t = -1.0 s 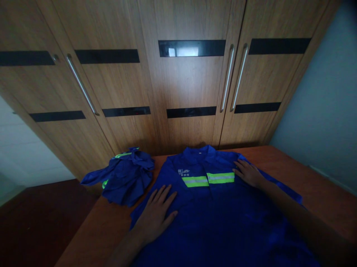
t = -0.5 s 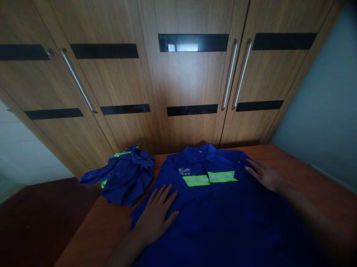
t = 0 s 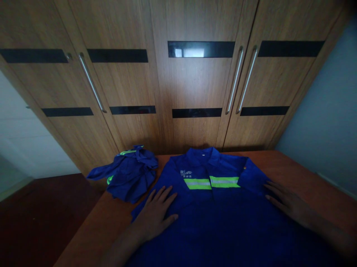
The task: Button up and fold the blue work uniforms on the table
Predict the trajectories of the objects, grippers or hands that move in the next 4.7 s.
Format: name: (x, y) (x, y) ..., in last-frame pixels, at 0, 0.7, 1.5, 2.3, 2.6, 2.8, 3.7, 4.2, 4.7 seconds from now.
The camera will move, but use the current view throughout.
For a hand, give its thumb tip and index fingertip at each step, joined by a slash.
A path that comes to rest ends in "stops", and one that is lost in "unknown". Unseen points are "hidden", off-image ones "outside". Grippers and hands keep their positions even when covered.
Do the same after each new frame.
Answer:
blue work shirt with reflective stripes: (215, 209) (215, 209) (215, 202) (230, 237) (228, 238) (229, 240) (233, 236) (222, 221) (220, 217)
left hand: (177, 214)/(178, 194) (181, 169)/(178, 161) (176, 153)/(177, 152) (165, 237)/(173, 241) (179, 245)/(193, 239) (185, 237)/(192, 238) (204, 212)/(215, 201) (197, 156)/(201, 156) (196, 148)/(198, 150)
right hand: (267, 198)/(263, 186) (241, 165)/(241, 164) (235, 153)/(232, 153) (290, 241)/(278, 228) (276, 241)/(260, 225) (274, 239)/(259, 227) (257, 178)/(248, 174) (235, 181)/(231, 179) (226, 182)/(220, 174)

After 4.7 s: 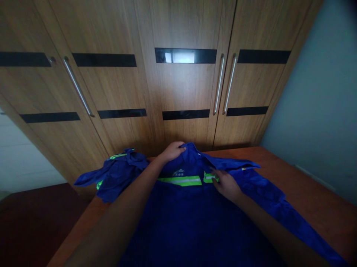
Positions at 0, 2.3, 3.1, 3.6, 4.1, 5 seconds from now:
blue work shirt with reflective stripes: (209, 211) (219, 234) (217, 235) (217, 235) (217, 235) (218, 232)
left hand: (186, 148)/(188, 150) (183, 260)/(194, 236) (204, 250)/(205, 217) outside/(214, 222) outside/(221, 233) (167, 222)/(166, 198)
right hand: (215, 179)/(210, 172) (284, 242)/(287, 247) (225, 218)/(217, 196) (215, 218)/(207, 200) (221, 217)/(212, 200) (260, 203)/(257, 189)

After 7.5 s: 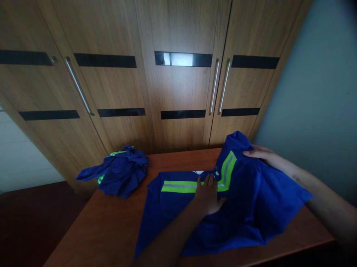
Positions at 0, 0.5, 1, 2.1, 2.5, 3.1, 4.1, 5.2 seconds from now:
blue work shirt with reflective stripes: (223, 206) (214, 205) (201, 205) (183, 212) (183, 212) (183, 212) (184, 208) (211, 177)
left hand: (228, 199)/(218, 180) (239, 252)/(238, 226) (191, 241)/(193, 216) (159, 206)/(158, 194) (155, 202)/(149, 186) (181, 197)/(177, 179) (179, 198)/(176, 181) (206, 199)/(202, 182)

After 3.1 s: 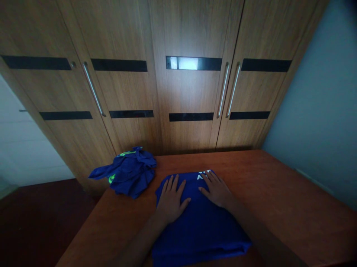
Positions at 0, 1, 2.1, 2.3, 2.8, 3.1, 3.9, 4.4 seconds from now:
blue work shirt with reflective stripes: (194, 214) (194, 211) (222, 181) (230, 174) (243, 172) (243, 171) (251, 169) (251, 169)
blue short-sleeved work shirt with reflective stripes: (132, 173) (132, 173) (132, 173) (132, 173) (132, 173) (132, 173) (134, 173) (168, 179)
left hand: (190, 199)/(185, 181) (187, 200)/(184, 183) (215, 203)/(210, 185) (227, 194)/(220, 179) (241, 189)/(233, 175) (230, 195)/(229, 184) (140, 168)/(136, 163) (172, 178)/(169, 169)
right hand: (200, 188)/(202, 174) (218, 223)/(214, 203) (245, 189)/(241, 179) (254, 182)/(251, 175) (266, 179)/(263, 173) (261, 178)/(257, 174) (216, 177)/(216, 172) (228, 177)/(223, 173)

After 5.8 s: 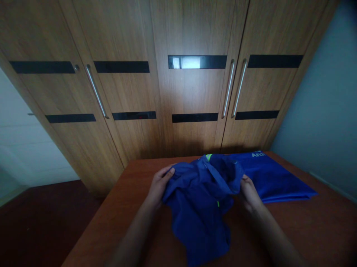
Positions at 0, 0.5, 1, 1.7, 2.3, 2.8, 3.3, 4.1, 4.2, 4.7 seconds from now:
blue short-sleeved work shirt with reflective stripes: (201, 200) (194, 205) (182, 211) (177, 214) (179, 212) (186, 199) (183, 211) (186, 210) (186, 210) (209, 199)
left hand: (175, 169)/(178, 167) (168, 178)/(177, 168) (198, 189)/(202, 189) (191, 184)/(188, 168) (179, 169)/(183, 170) (151, 140)/(153, 140) (148, 180)/(151, 175) (150, 173)/(151, 173) (151, 170)/(155, 167) (137, 125)/(142, 116)

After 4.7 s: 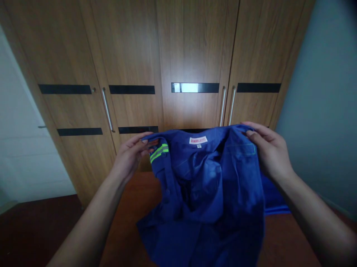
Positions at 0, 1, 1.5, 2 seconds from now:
blue short-sleeved work shirt with reflective stripes: (206, 200) (188, 203) (186, 211) (187, 212)
left hand: (149, 141)/(152, 134) (177, 167)/(179, 154) (150, 204)/(146, 206) (161, 215)/(163, 212)
right hand: (247, 133)/(242, 124) (199, 160)/(191, 149) (235, 191)/(229, 188) (223, 203)/(225, 187)

